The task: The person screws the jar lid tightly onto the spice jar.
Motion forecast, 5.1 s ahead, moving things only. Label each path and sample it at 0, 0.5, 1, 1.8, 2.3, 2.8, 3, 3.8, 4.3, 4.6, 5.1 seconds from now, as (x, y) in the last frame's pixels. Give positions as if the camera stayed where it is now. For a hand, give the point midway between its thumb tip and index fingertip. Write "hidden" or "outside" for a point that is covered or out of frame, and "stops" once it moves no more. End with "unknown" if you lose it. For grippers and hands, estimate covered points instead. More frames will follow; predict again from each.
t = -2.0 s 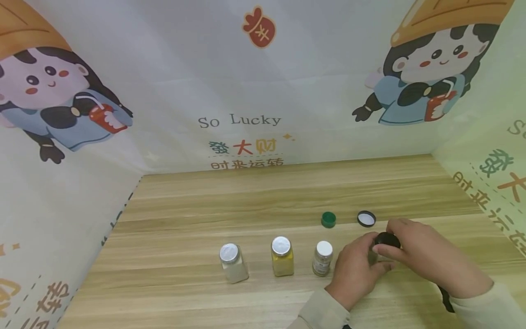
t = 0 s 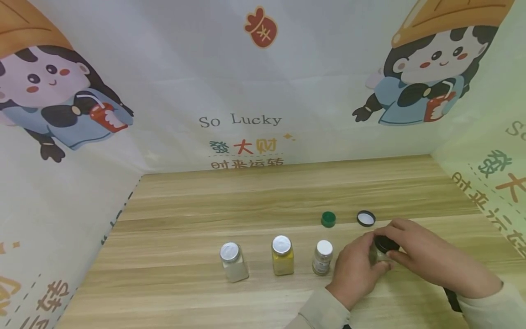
green bottle cap: (328, 218) (328, 218) (328, 218) (328, 218) (328, 218) (328, 219) (334, 223) (349, 218) (366, 202) (371, 200) (355, 211)
left hand: (372, 242) (369, 240) (330, 242) (315, 240) (318, 244) (318, 245) stops
right hand: (365, 240) (366, 239) (376, 226) (345, 203) (324, 212) (324, 222) (328, 224) (333, 215) (348, 201) (349, 198) (337, 211)

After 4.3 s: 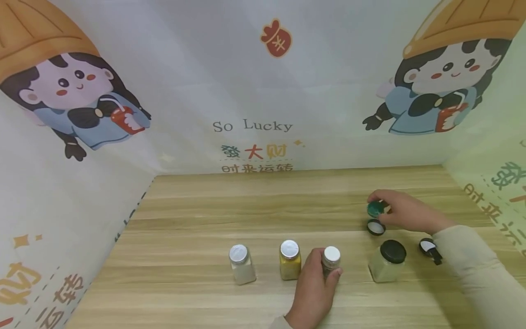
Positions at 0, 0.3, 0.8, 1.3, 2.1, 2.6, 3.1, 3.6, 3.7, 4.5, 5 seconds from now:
green bottle cap: (376, 209) (380, 206) (365, 217) (336, 254) (328, 255) (330, 255) (330, 255) (331, 253) (331, 252) (329, 257) (332, 253)
right hand: (357, 208) (359, 204) (346, 217) (320, 253) (317, 251) (317, 254) stops

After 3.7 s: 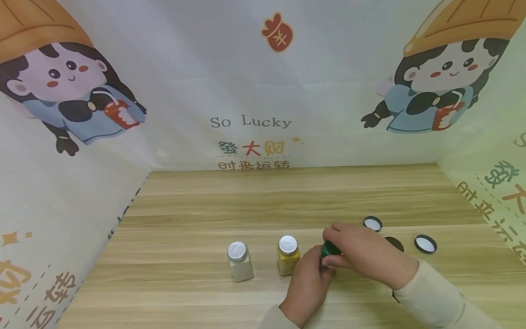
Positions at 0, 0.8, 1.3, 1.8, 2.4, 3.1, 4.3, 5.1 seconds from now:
left hand: (323, 253) (324, 252) (323, 254) (323, 253) (322, 254) (322, 255) (323, 257) (294, 253)

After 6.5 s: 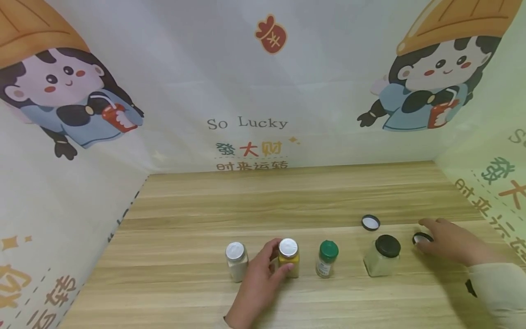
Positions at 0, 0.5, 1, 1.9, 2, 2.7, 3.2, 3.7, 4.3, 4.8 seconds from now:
black jar lid: (422, 240) (422, 240) (414, 221) (298, 250) (297, 250) (288, 245) (284, 252) (283, 254) (283, 252) (283, 247)
right hand: (400, 228) (400, 236) (389, 217) (291, 246) (288, 247) (282, 241) (276, 248) (272, 250) (274, 249) (275, 246)

